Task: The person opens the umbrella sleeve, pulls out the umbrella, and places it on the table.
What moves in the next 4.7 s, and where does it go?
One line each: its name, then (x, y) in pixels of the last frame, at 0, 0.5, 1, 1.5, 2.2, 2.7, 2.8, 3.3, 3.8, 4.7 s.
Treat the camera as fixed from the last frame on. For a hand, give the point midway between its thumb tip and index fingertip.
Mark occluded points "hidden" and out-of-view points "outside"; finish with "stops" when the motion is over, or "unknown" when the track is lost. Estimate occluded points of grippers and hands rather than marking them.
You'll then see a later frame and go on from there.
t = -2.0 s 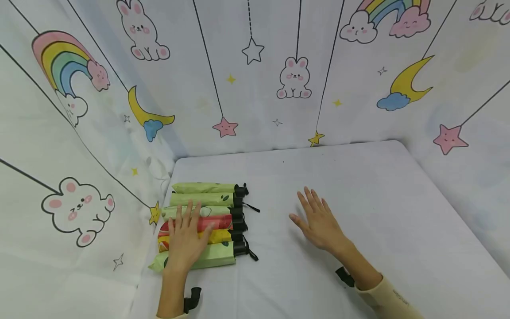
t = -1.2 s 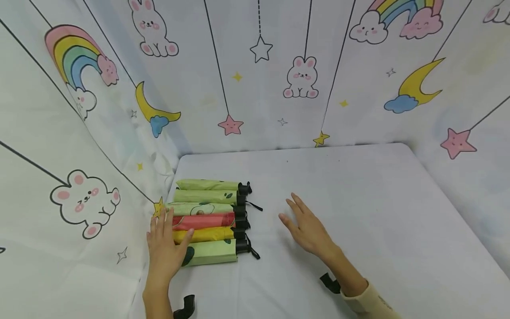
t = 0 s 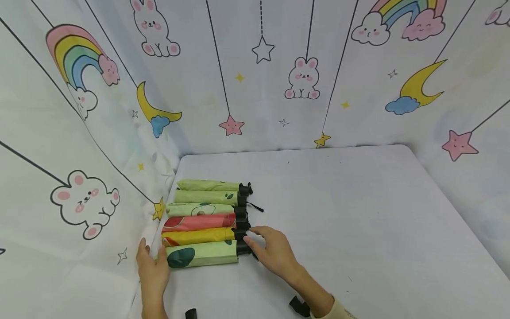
right hand: (248, 235) (243, 245) (244, 250) (244, 253) (236, 251) (238, 249) (240, 249) (247, 244) (256, 243) (269, 244)

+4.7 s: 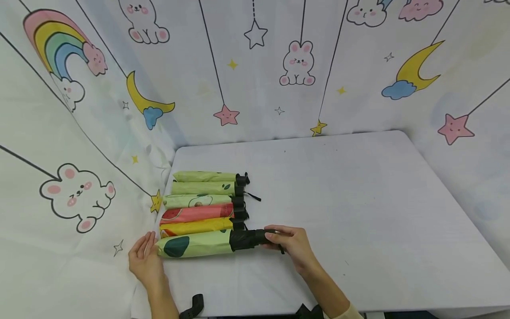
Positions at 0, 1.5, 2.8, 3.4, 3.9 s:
black and yellow folded umbrella with loose flap: (249, 238) (259, 240) (274, 235) (284, 238) (287, 239)
right hand: (267, 233) (291, 232) (317, 228) (324, 232) (326, 233)

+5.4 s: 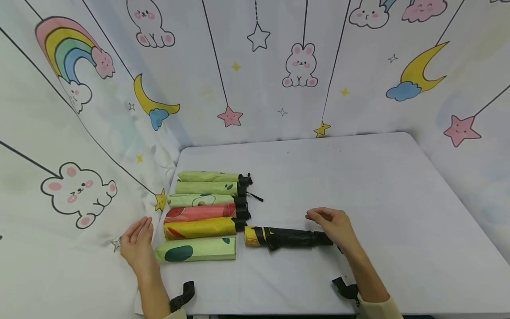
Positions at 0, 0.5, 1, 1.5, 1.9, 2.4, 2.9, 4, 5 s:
left hand: (144, 223) (151, 220) (156, 221) (159, 223) (160, 226) (162, 227) (160, 229) (160, 230) (155, 231)
right hand: (310, 214) (276, 213) (257, 213) (245, 218) (243, 222) (244, 224) (241, 226) (235, 218) (240, 216)

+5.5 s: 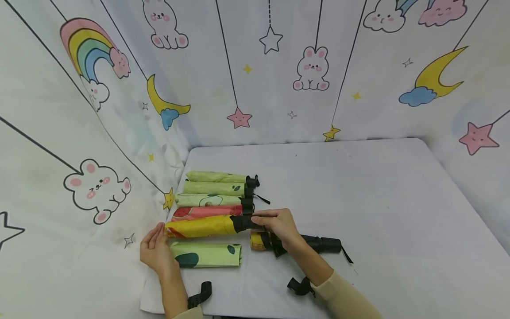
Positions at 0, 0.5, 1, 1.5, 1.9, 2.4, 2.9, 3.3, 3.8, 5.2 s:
black folded umbrella with yellow tip: (244, 222) (247, 220) (250, 220) (253, 219) (255, 219) (257, 219) (259, 219) (262, 219) (264, 220) (275, 218)
right hand: (253, 218) (259, 215) (266, 214) (271, 213) (275, 212) (281, 212) (286, 212) (290, 213) (296, 214) (315, 214)

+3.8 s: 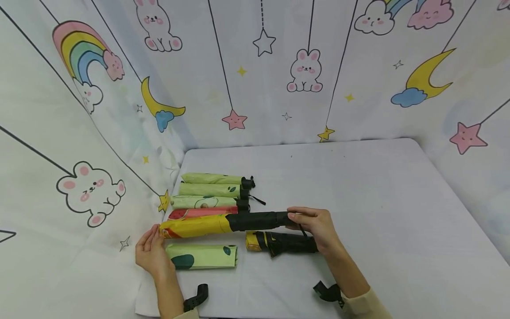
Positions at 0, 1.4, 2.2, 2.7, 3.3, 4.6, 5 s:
yellow umbrella sleeve: (195, 227) (196, 226) (197, 233) (197, 232) (196, 233) (202, 235) (202, 235)
black folded umbrella with yellow tip: (259, 221) (270, 218) (279, 221) (284, 223) (285, 225) (287, 229) (287, 229)
left hand: (158, 231) (157, 234) (155, 234) (154, 235) (154, 235) (158, 219) (161, 217)
right hand: (291, 214) (310, 214) (319, 217) (323, 219) (324, 220) (294, 207) (267, 202)

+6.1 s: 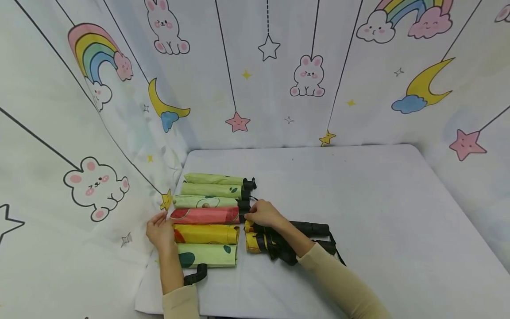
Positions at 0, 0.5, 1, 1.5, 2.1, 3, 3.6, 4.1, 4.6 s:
right hand: (248, 220) (246, 216) (244, 215) (244, 213) (240, 217) (238, 209) (243, 202) (250, 199) (255, 199)

